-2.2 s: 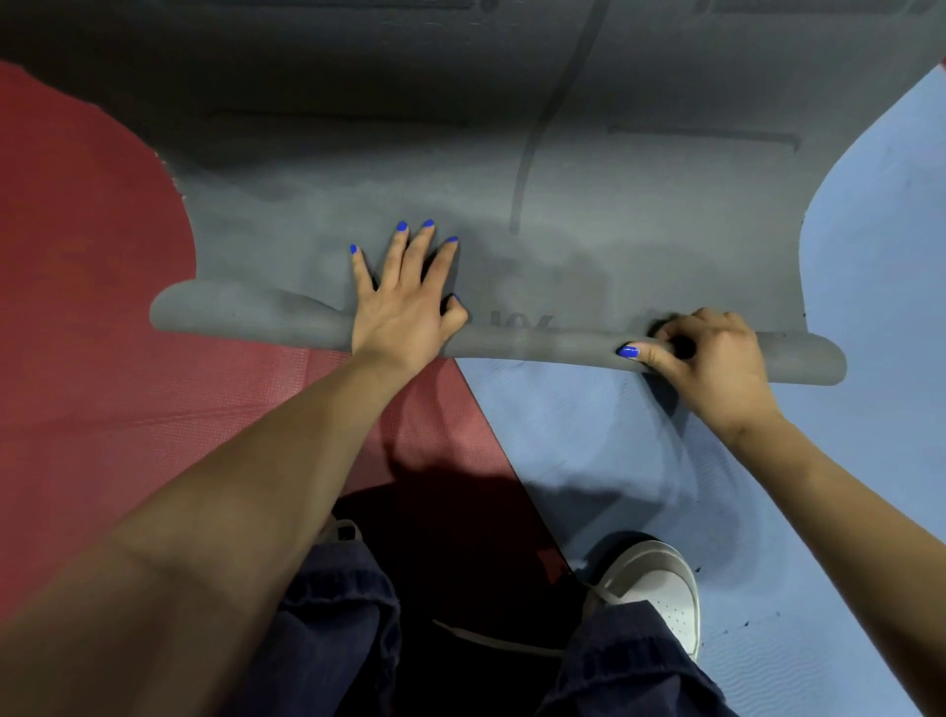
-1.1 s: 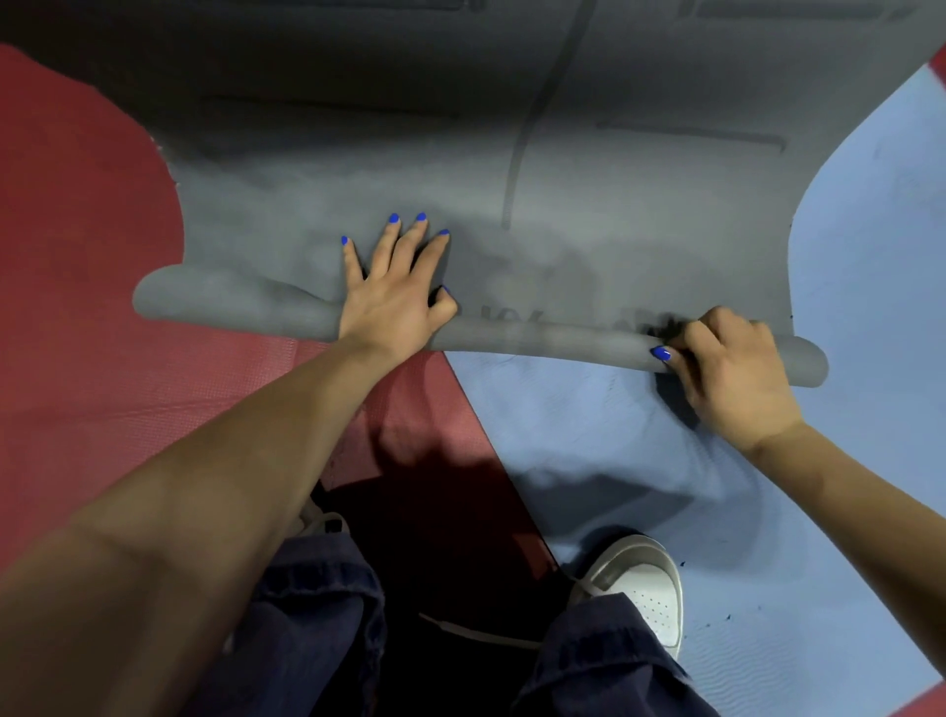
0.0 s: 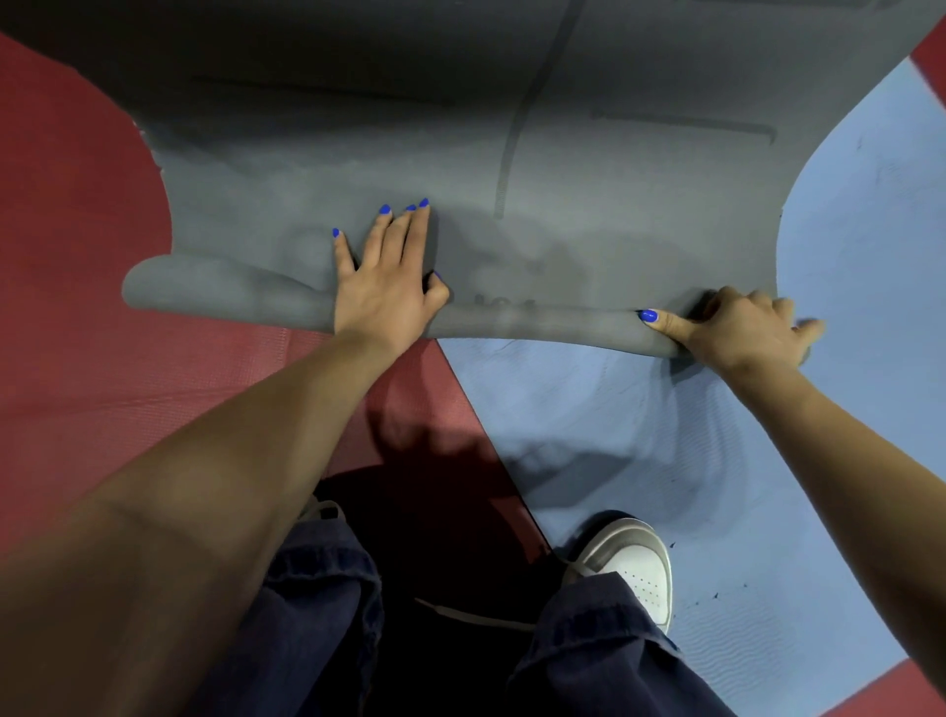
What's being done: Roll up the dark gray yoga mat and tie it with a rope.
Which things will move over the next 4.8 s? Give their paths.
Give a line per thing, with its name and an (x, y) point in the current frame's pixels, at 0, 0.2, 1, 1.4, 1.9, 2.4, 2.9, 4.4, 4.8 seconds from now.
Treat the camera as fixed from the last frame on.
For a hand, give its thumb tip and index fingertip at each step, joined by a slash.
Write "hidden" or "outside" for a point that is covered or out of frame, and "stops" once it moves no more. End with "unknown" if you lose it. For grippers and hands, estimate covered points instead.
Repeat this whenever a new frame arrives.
dark gray yoga mat: (476, 174) (477, 174) (486, 161) (492, 151) (493, 154) (491, 138) (485, 128) (475, 103) (472, 113)
left hand: (429, 279)/(416, 208) (429, 278)/(416, 211) (410, 284)/(382, 278) (370, 273)/(351, 300) (381, 262)/(365, 282) (371, 320)/(361, 284) (343, 323)/(315, 288) (287, 263)/(271, 285) (239, 262)/(224, 295)
right hand: (641, 315)/(707, 330) (637, 314)/(708, 347) (653, 310)/(707, 324) (658, 306)/(703, 320) (672, 288)/(701, 314) (667, 320)/(693, 330) (663, 329)/(699, 326) (668, 320)/(707, 337) (667, 318)/(705, 335)

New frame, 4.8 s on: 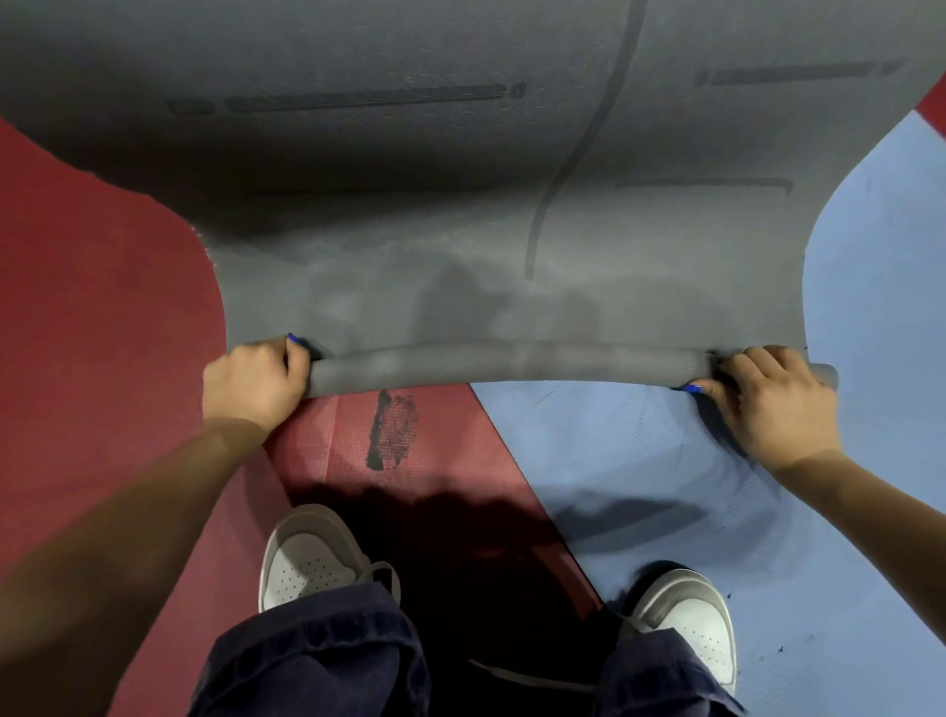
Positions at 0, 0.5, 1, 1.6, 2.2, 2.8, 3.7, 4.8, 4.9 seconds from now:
dark gray yoga mat: (503, 189) (507, 197) (506, 183) (496, 158) (500, 149) (511, 151) (508, 128) (507, 67) (504, 58)
left hand: (292, 333)/(276, 363) (316, 314)/(295, 337) (351, 337)/(317, 341) (332, 313)/(303, 341) (344, 322)/(305, 313) (329, 287)/(298, 293) (366, 282)/(319, 261) (396, 249)/(362, 185) (395, 239)/(360, 185)
right hand: (701, 365)/(738, 378) (707, 361)/(739, 376) (716, 350)/(735, 361) (728, 334)/(740, 355) (728, 282)/(737, 291) (749, 284)/(735, 281) (698, 250)/(710, 248) (617, 244)/(672, 189) (623, 238)/(680, 186)

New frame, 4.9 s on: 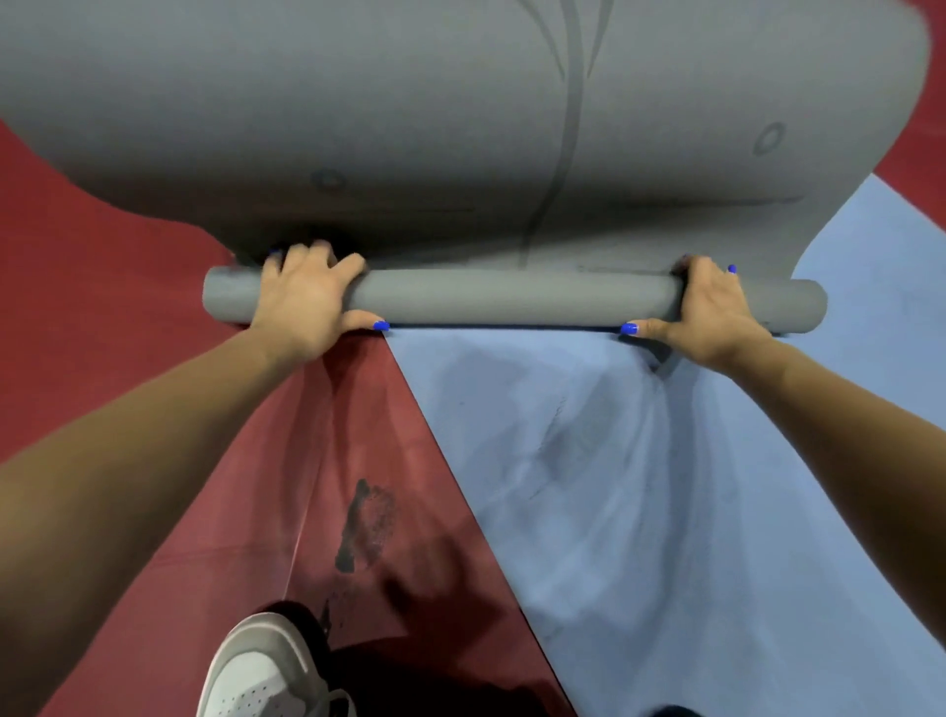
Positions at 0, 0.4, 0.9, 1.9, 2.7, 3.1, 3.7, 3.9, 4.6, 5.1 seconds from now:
dark gray yoga mat: (495, 160) (481, 136) (470, 124) (464, 280) (462, 268) (463, 247) (463, 223) (463, 225) (464, 199) (457, 172)
left hand: (385, 322)/(355, 269) (379, 303)/(364, 251) (358, 310)/(378, 252) (385, 527)/(358, 453) (360, 422)/(352, 419) (365, 371)/(343, 370) (400, 403)/(360, 383) (389, 398)/(369, 374) (388, 302)/(378, 321) (424, 379)/(413, 329)
right hand: (617, 326)/(674, 276) (622, 308)/(633, 245) (618, 322)/(629, 266) (694, 582)/(671, 486) (635, 495)/(634, 434) (617, 422)/(636, 394) (625, 366)/(660, 383) (630, 360)/(660, 380) (609, 376)/(644, 337) (599, 342)/(616, 324)

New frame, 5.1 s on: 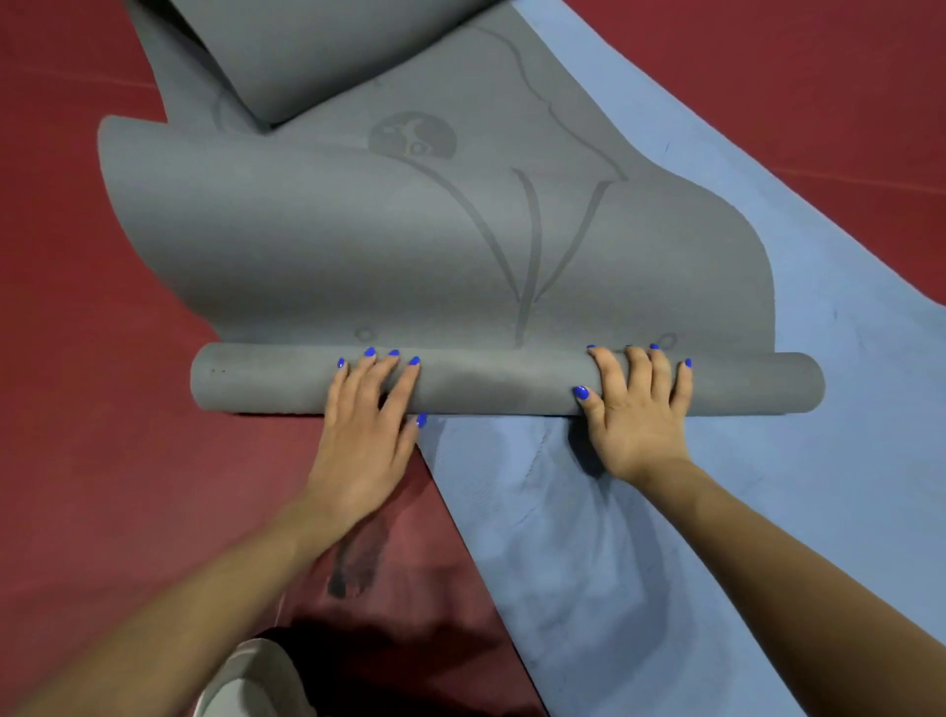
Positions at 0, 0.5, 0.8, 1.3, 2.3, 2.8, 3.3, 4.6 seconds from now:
dark gray yoga mat: (451, 219) (460, 197) (462, 188) (445, 187) (500, 272) (529, 323) (546, 299) (526, 328)
left hand: (418, 408)/(408, 360) (450, 392)/(418, 299) (430, 372)/(424, 290) (416, 355)/(430, 294) (422, 472)/(473, 409) (440, 515)/(477, 453) (457, 513)/(465, 450) (498, 576)/(482, 460)
right hand: (582, 374)/(599, 357) (567, 331)/(582, 326) (524, 392)/(559, 305) (538, 360)/(549, 288) (572, 522)/(575, 462) (585, 598)/(586, 526) (594, 520)/(588, 465) (604, 545)/(618, 472)

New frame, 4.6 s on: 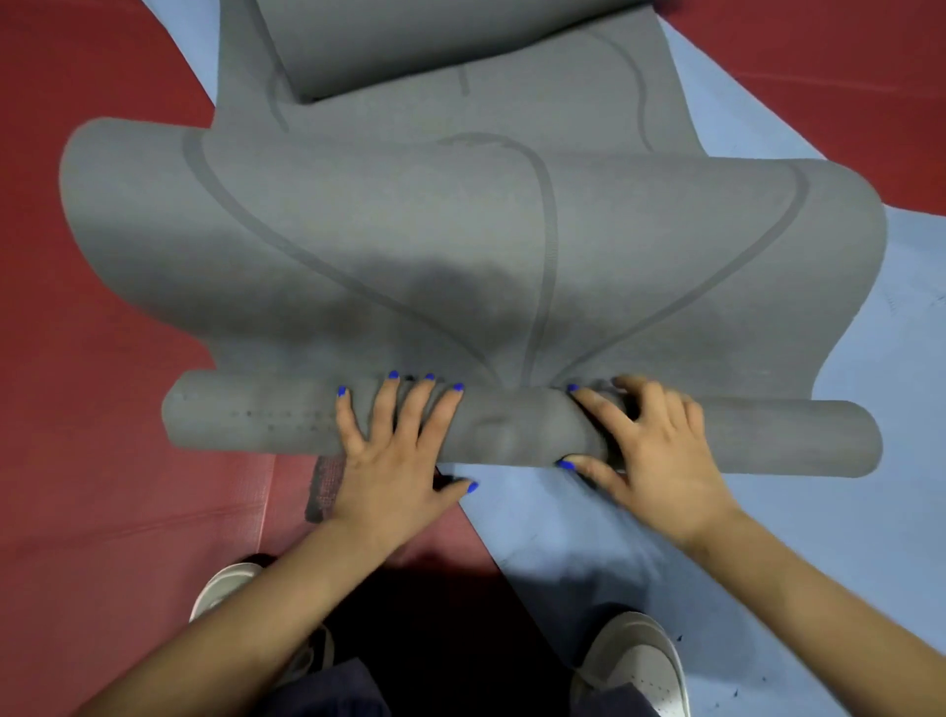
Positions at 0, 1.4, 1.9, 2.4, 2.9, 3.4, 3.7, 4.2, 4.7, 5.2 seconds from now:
dark gray yoga mat: (480, 248) (490, 136) (487, 115) (481, 108) (492, 96) (493, 111) (486, 141) (478, 175) (485, 197) (482, 205)
left hand: (469, 491)/(446, 385) (486, 374)/(465, 278) (466, 334)/(470, 243) (455, 309)/(472, 187) (435, 274)/(458, 200) (428, 332)/(452, 276) (418, 387)/(447, 331) (385, 423)/(431, 327) (351, 423)/(418, 341) (370, 412)/(432, 325)
right hand: (564, 451)/(578, 384) (563, 326)/(564, 279) (539, 358)/(580, 273) (535, 305)/(563, 218) (545, 292)/(561, 192) (553, 338)/(538, 280) (553, 383)/(527, 325) (547, 388)/(523, 338) (533, 418)/(508, 372) (531, 408)/(557, 332)

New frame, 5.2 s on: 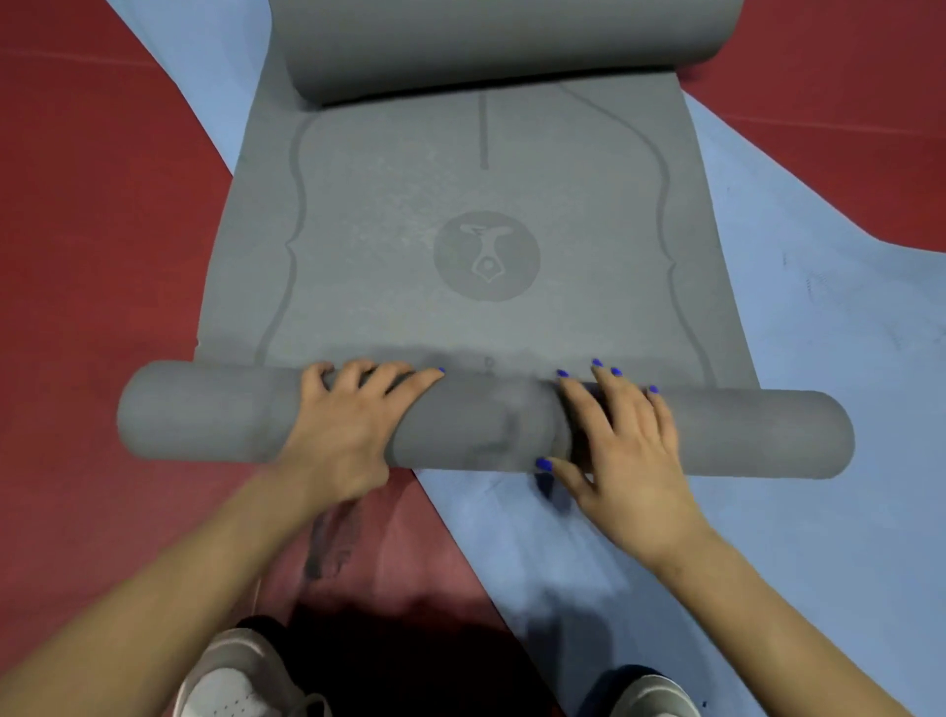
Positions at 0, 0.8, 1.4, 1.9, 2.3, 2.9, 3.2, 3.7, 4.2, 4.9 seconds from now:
dark gray yoga mat: (485, 251) (490, 200) (491, 182) (490, 150) (492, 145) (500, 158) (504, 231) (499, 316) (504, 284) (499, 223)
left hand: (372, 461)/(435, 370) (408, 454)/(413, 324) (431, 401)/(422, 267) (428, 350)/(433, 225) (408, 328)/(436, 219) (413, 344)/(445, 261) (397, 456)/(428, 362) (450, 568)/(444, 416) (483, 418)/(468, 387) (462, 300)/(462, 280)
right hand: (539, 457)/(562, 376) (543, 410)/(549, 306) (569, 378)/(570, 300) (515, 363)/(542, 239) (533, 342)/(535, 235) (542, 367)/(531, 274) (564, 479)/(552, 372) (582, 560)/(549, 435) (563, 474)/(554, 355) (521, 323)/(540, 291)

